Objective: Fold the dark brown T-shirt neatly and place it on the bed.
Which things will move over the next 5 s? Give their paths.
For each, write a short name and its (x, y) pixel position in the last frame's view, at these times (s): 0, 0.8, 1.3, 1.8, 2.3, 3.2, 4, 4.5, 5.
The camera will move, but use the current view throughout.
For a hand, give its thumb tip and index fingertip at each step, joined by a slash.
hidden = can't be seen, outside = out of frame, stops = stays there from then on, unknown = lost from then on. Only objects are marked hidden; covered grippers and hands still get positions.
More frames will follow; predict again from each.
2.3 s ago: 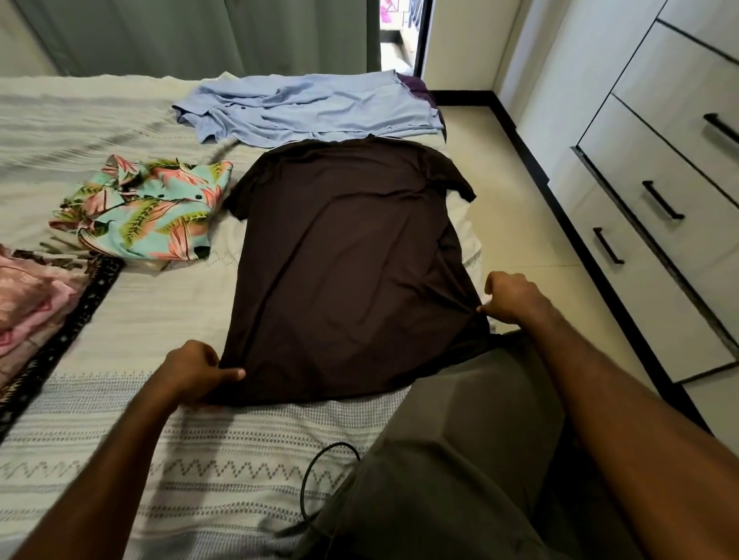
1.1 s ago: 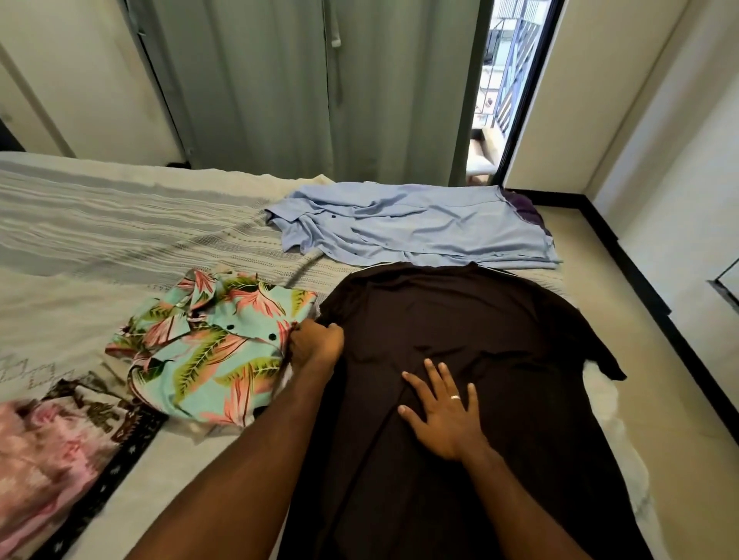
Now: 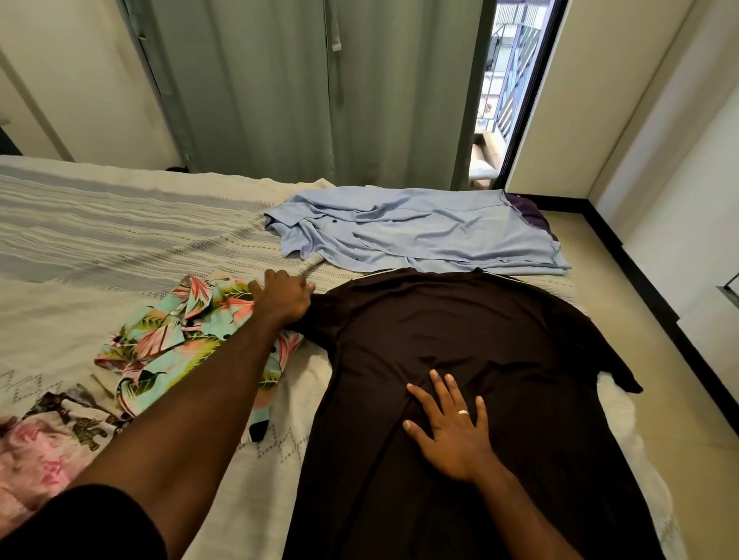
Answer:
dark brown T-shirt: (468, 404) (465, 399) (467, 393) (468, 389) (467, 391) (483, 386) (504, 459) (533, 515) (525, 433)
left hand: (309, 282)/(299, 290) (326, 298)/(318, 280) (325, 261)/(312, 272) (288, 293)/(279, 290) (318, 428)/(310, 435) (357, 406)/(349, 405) (409, 546)/(389, 506) outside (596, 519)/(576, 511)
right hand: (407, 419)/(411, 381) (407, 422)/(411, 383) (408, 422)/(412, 382) (406, 421)/(410, 382) (346, 346)/(345, 348) (353, 284)/(345, 286) (442, 460)/(426, 432) (445, 559)/(434, 479) (621, 456)/(611, 452)

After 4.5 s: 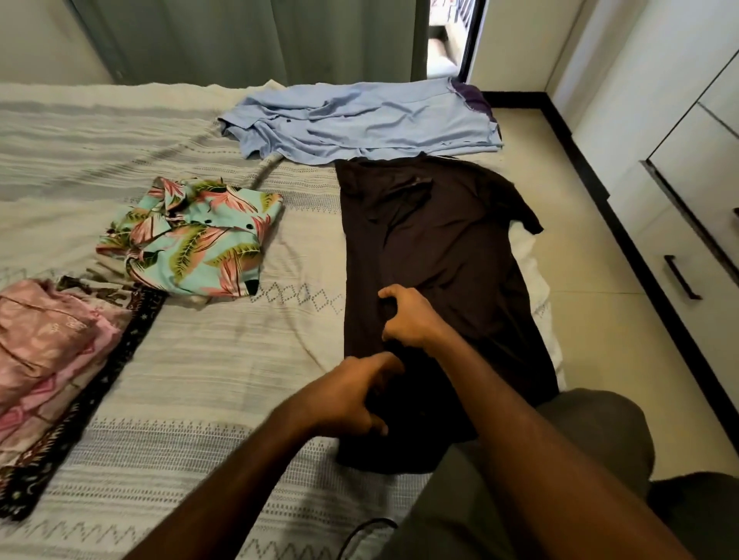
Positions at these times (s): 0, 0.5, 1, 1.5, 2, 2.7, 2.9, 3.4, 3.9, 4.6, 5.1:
dark brown T-shirt: (439, 289) (441, 249) (431, 257) (412, 243) (405, 250) (412, 291) (413, 304) (416, 329) (413, 319) (409, 266) (414, 272)
left hand: (381, 433)/(401, 376) (485, 294)/(473, 293) (529, 281)/(503, 276) (485, 259)/(481, 261) (436, 272)/(437, 270) (433, 326)/(433, 318) (452, 341)/(429, 335) (377, 429)/(375, 414) (364, 408)/(386, 407) (363, 317)/(359, 336) (369, 331)/(337, 317)
right hand: (388, 335)/(382, 295) (511, 263)/(504, 260) (520, 197)/(520, 225) (483, 148)/(488, 147) (459, 298)/(471, 302) (476, 395)/(462, 356) (423, 439)/(414, 392) (505, 405)/(468, 363) (479, 405)/(440, 398) (468, 310)/(465, 329) (469, 339)/(482, 320)

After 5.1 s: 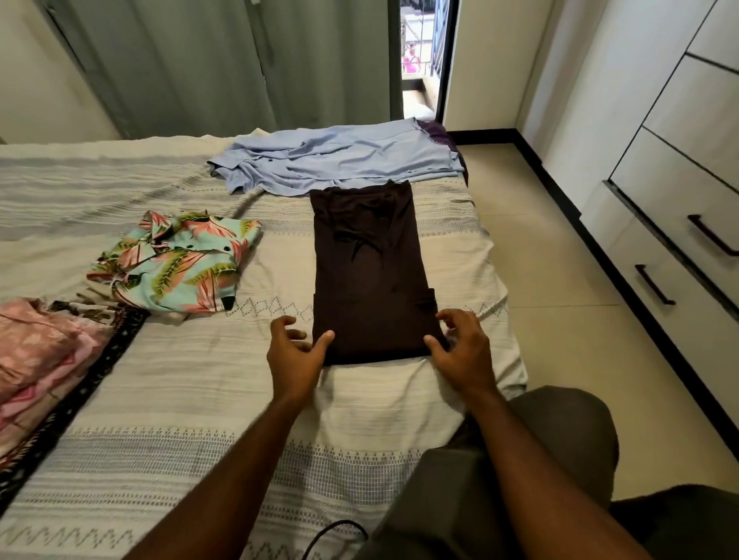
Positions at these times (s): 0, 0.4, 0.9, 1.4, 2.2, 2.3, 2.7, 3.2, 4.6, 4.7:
dark brown T-shirt: (369, 277) (371, 277) (371, 283) (372, 323) (373, 289) (373, 297) (374, 303) (382, 188) (335, 327) (336, 327)
left hand: (330, 333)/(301, 322) (335, 372)/(331, 339) (321, 345)/(328, 349) (305, 320)/(308, 334) (320, 220)/(316, 222) (318, 225)/(304, 228) (323, 250)/(315, 254) (310, 174)/(310, 161) (293, 324)/(266, 336) (298, 319)/(264, 330)
right hand: (426, 337)/(436, 319) (426, 355)/(416, 324) (437, 354)/(426, 348) (433, 317)/(433, 320) (406, 214)/(415, 215) (404, 226)/(424, 224) (402, 239)/(412, 246) (417, 171)/(418, 160) (348, 274)/(369, 289) (346, 275)/(364, 285)

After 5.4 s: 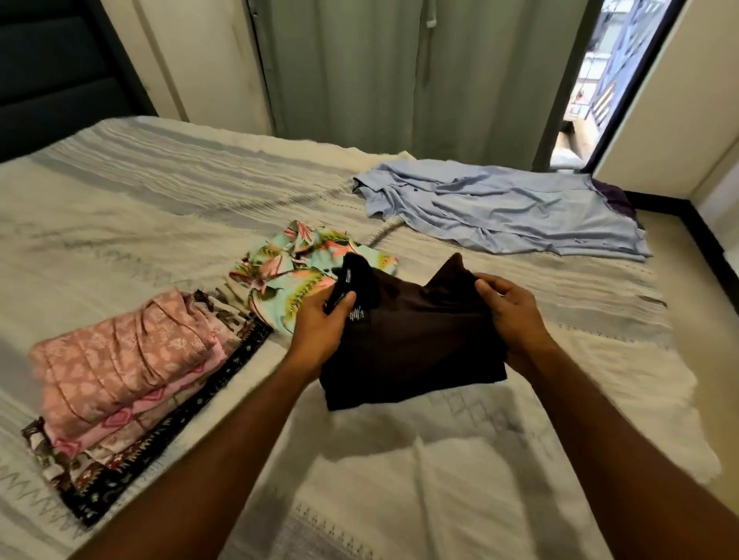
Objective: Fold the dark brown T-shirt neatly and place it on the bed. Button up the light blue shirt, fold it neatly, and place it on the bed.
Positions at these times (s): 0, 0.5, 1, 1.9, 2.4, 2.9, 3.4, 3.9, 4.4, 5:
dark brown T-shirt: (413, 335) (316, 283) (308, 285) stops
light blue button-up shirt: (502, 209) (502, 209) (502, 209) (496, 215) (511, 323) (523, 375) (706, 358) (571, 321) (612, 312) (619, 401)
left hand: (352, 293)/(352, 286) (288, 261)/(274, 238) (414, 243)/(401, 241) (456, 239)/(450, 261) (454, 316)/(444, 293) (470, 350)/(463, 359) unknown
right hand: (478, 283)/(467, 276) (369, 300)/(371, 290) (467, 271)/(467, 270) (491, 284)/(484, 276) (504, 427)/(502, 432) (505, 453)/(496, 427) outside (700, 262)/outside outside unknown

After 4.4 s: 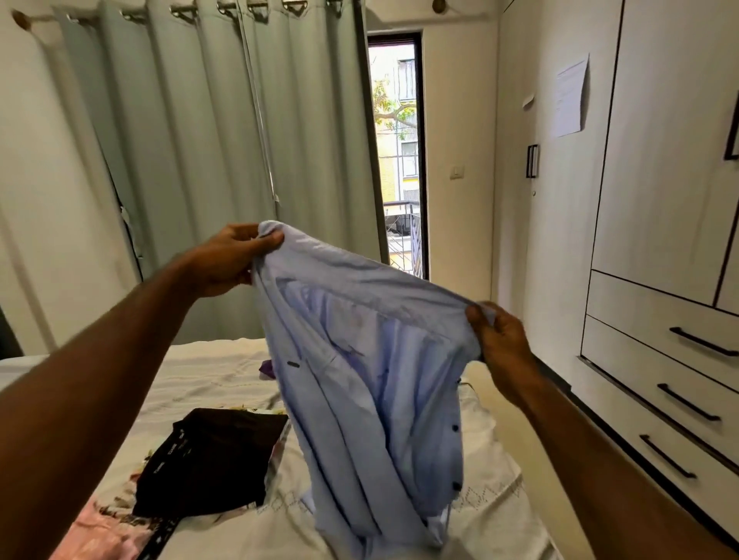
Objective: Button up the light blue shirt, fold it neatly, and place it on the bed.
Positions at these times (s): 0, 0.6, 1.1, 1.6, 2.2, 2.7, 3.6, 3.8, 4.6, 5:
light blue button-up shirt: (375, 387) (376, 421) (384, 446) (402, 429) (401, 389) (403, 328) (380, 357) (381, 365) (421, 458) (440, 448)
left hand: (288, 233)/(289, 242) (249, 270)/(263, 294) (338, 289)/(353, 285) (397, 295)/(388, 311) (326, 272)/(334, 266) (278, 185)/(283, 188) (245, 230)/(240, 247) (284, 233)/(285, 244) (432, 536)/(426, 529) (427, 518)/(417, 512)
right hand: (469, 309)/(461, 310) (503, 303)/(483, 312) (413, 359)/(405, 339) (398, 293)/(406, 286) (446, 258)/(458, 225) (490, 202)/(486, 197) (467, 219)/(470, 236) (439, 226)/(439, 246) (436, 540)/(438, 549) (440, 524)/(439, 528)

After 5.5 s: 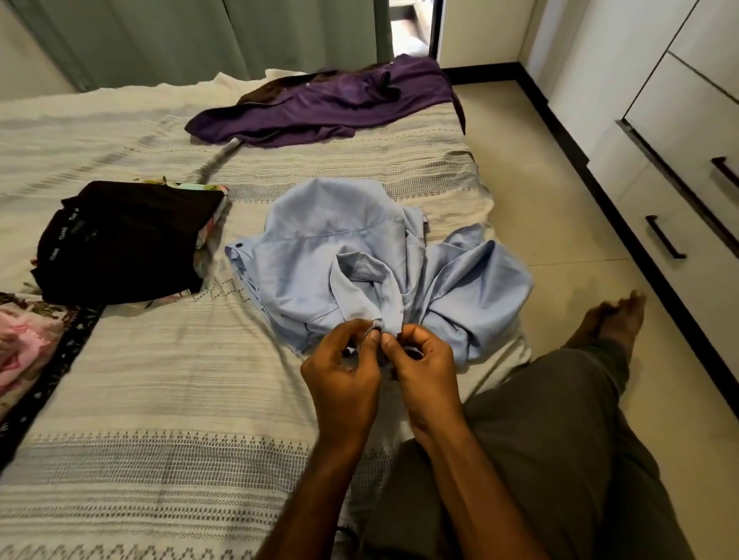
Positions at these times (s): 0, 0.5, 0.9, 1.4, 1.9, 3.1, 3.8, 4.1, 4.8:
light blue button-up shirt: (372, 268) (369, 262) (372, 260) (371, 262) (375, 263) (391, 240) (386, 253) (389, 243) (393, 284)
left hand: (370, 331)/(371, 323) (391, 288)/(393, 282) (395, 294)/(397, 283) (397, 298)/(399, 287) (399, 301)/(409, 281) (422, 283)/(431, 276) (422, 303)/(427, 285) (423, 287)/(424, 289) (389, 195)/(401, 201)
right hand: (384, 334)/(382, 333) (403, 290)/(402, 290) (410, 294)/(415, 290) (410, 297)/(418, 290) (410, 294)/(422, 283) (418, 296)/(430, 294) (425, 299)/(427, 295) (419, 300)/(428, 289) (429, 281)/(436, 278)

